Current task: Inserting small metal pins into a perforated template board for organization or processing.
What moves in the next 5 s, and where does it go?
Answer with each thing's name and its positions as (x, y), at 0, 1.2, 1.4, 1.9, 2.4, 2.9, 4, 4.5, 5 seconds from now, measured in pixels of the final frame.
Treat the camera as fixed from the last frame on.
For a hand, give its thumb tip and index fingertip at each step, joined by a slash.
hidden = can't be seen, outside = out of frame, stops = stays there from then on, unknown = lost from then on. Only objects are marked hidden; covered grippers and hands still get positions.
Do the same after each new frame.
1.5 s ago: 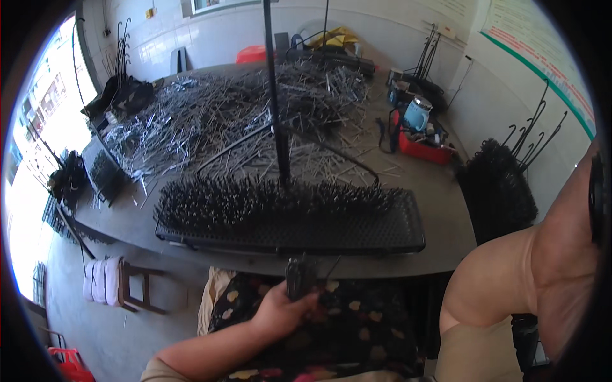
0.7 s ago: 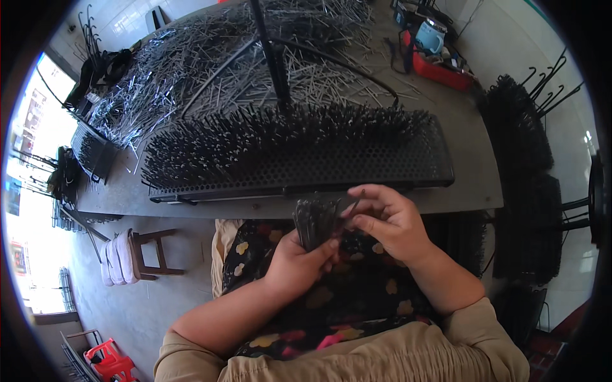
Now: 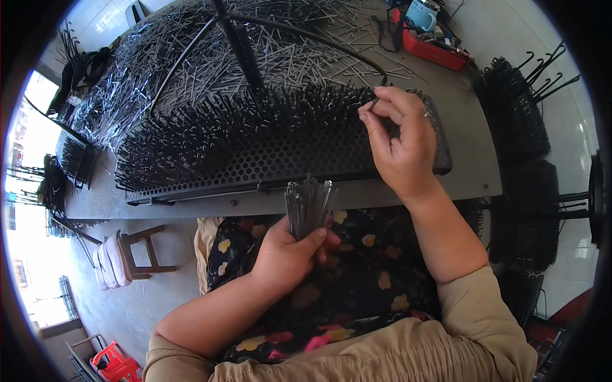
bundle of metal pins: (308, 209) (293, 209) (297, 209) (298, 209) (300, 209) (299, 210) (304, 218) (295, 212) (290, 213)
few thin metal pins: hidden (388, 115) (383, 118) (378, 114) (373, 108) (376, 111) hidden hidden hidden
few thin metal pins: hidden hidden hidden hidden hidden hidden (332, 203) (332, 206) (395, 142)
right hand: (370, 113)/(382, 91) (404, 107)/(416, 89) (404, 111)/(415, 96) (393, 111)/(394, 99) (385, 103)/(382, 85) (388, 105)/(386, 85) (341, 195)/(338, 178) (339, 195)/(334, 177) (429, 125)/(431, 111)

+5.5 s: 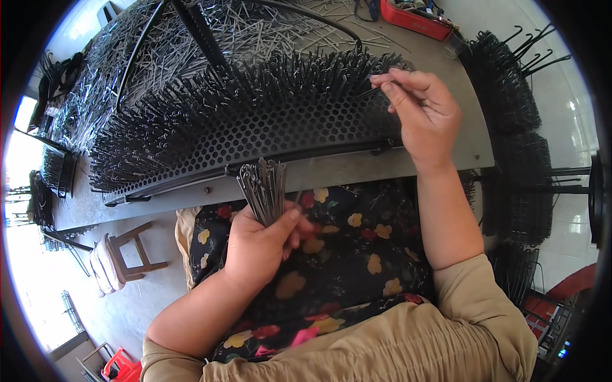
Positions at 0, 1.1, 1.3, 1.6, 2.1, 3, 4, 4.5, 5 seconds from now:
bundle of metal pins: (265, 193) (267, 193) (274, 195) (275, 195) (269, 191) (267, 194) (268, 190) (260, 189) (199, 201)
thin metal pin: hidden (308, 179) (318, 185) (401, 79) (378, 75) hidden hidden hidden hidden
thin metal pin: hidden hidden hidden hidden hidden (321, 187) (396, 71) hidden hidden
thin metal pin: hidden hidden hidden hidden hidden hidden hidden (303, 181) (207, 114)
left hand: (294, 209)/(298, 212) (294, 211)/(299, 213) (301, 213)/(309, 207) (301, 215)/(307, 201) (297, 212)/(300, 207) (299, 212)/(306, 210) (295, 209)/(301, 214) (286, 207)/(293, 207) (226, 214)/(232, 211)
right hand: (389, 84)/(391, 72) (382, 105)/(376, 87) (326, 178)/(319, 150) (407, 81)/(426, 61) (390, 74)/(400, 51) (332, 175)/(332, 169) (404, 69)/(417, 53) (370, 96)/(370, 91) (219, 96)/(216, 73)

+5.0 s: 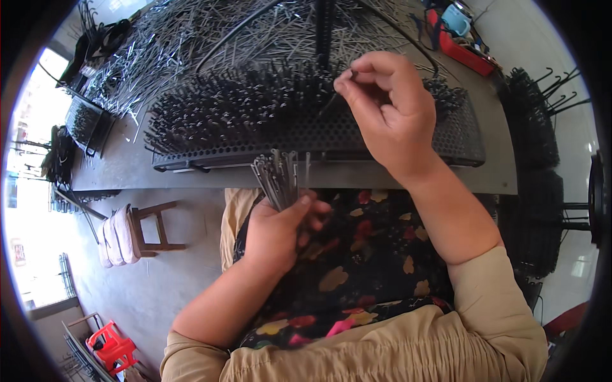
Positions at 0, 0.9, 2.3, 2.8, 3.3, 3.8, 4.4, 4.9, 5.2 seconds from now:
bundle of metal pins: (279, 180) (282, 176) (279, 176) (274, 173) (273, 172) (278, 175) (283, 177) (294, 179) (300, 182)
few thin metal pins: hidden hidden (313, 170) (343, 100) hidden hidden hidden hidden hidden
few thin metal pins: hidden hidden hidden hidden hidden hidden (325, 170) (358, 95) (334, 99)
left hand: (307, 197)/(312, 195) (308, 185)/(315, 184) (301, 189)/(310, 182) (299, 188)/(304, 186) (299, 186)/(303, 188) (301, 192)/(309, 184) (309, 194)/(315, 190) (315, 197)/(318, 198) (319, 201)/(322, 201)
right hand: (346, 86)/(356, 67) (326, 132)/(318, 108) (315, 154)/(313, 140) (366, 90)/(368, 79) (324, 88)/(315, 76) (322, 152)/(317, 132) (342, 131)/(340, 111) (380, 84)/(384, 72) (349, 95)/(344, 86)

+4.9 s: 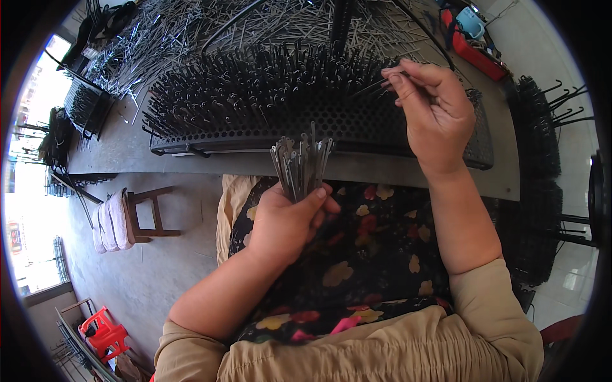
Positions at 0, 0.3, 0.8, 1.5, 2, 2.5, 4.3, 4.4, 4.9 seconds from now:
bundle of metal pins: (301, 168) (307, 172) (312, 171) (317, 174) (294, 219) (288, 159) (299, 165) (302, 165) (305, 164)
few thin metal pins: (377, 85) (351, 88) hidden hidden hidden hidden hidden hidden hidden
few thin metal pins: hidden hidden hidden (389, 71) (372, 76) (378, 74) hidden hidden hidden
few thin metal pins: hidden hidden hidden hidden hidden hidden (337, 161) (337, 163) (407, 100)
left hand: (322, 189)/(325, 189) (327, 193)/(329, 193) (330, 194)/(332, 195) (331, 198)/(338, 193) (312, 241)/(320, 236) (307, 185)/(313, 186) (323, 185)/(323, 182) (325, 185)/(326, 181) (325, 186)/(329, 188)
right hand: (400, 77)/(405, 64) (367, 84)/(362, 74) (362, 79)/(354, 68) (403, 65)/(411, 56) (384, 69)/(389, 62) (390, 66)/(394, 59) (369, 111)/(372, 94) (364, 123)/(366, 106) (443, 91)/(447, 80)

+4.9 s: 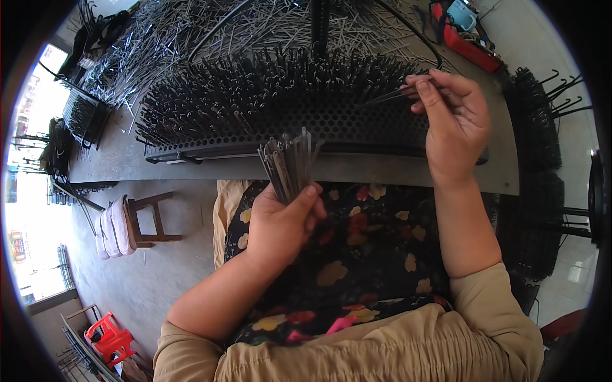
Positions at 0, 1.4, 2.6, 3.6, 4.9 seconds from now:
bundle of metal pins: (290, 167) (303, 175) (311, 178) stops
thin metal pin: hidden (328, 161) (380, 92) hidden hidden
left hand: (311, 188)/(315, 190) (321, 198)/(326, 196) stops
right hand: (425, 84)/(429, 73) (354, 144)/(348, 118) (393, 88)/(389, 75) (390, 89)/(390, 77) (385, 85)/(387, 76)

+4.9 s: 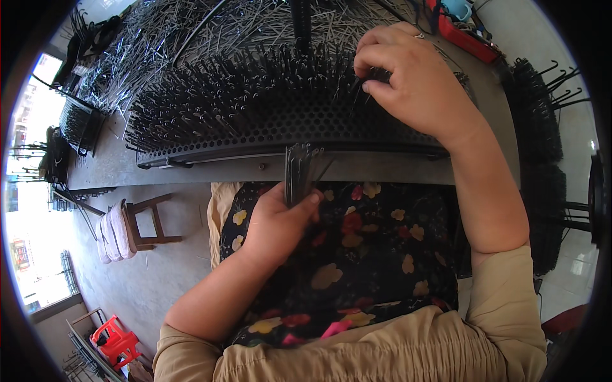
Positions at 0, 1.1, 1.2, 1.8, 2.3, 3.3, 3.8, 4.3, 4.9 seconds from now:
bundle of metal pins: (300, 176) (302, 174) (301, 174) (299, 174) (314, 176) (317, 217) (322, 153) (329, 167) (324, 166)
thin metal pin: hidden hidden hidden hidden (338, 179) (393, 81) hidden hidden hidden
thin metal pin: hidden hidden hidden hidden hidden hidden (365, 145) (423, 85) hidden
left hand: (314, 197)/(316, 199) (315, 196)/(314, 201) (315, 196)/(314, 202) (313, 196)/(316, 200) (332, 193)/(341, 194) (324, 241)/(326, 242) (347, 180)/(357, 182) (349, 190)/(355, 193) (344, 189)/(354, 193)
right hand: (375, 79)/(376, 70) (378, 65)/(375, 65) (379, 63)/(374, 65) (380, 63)/(382, 56) (349, 170)/(345, 156) (400, 79)/(410, 68) (385, 142)/(383, 118) (434, 83)/(448, 70) (390, 122)/(391, 106)

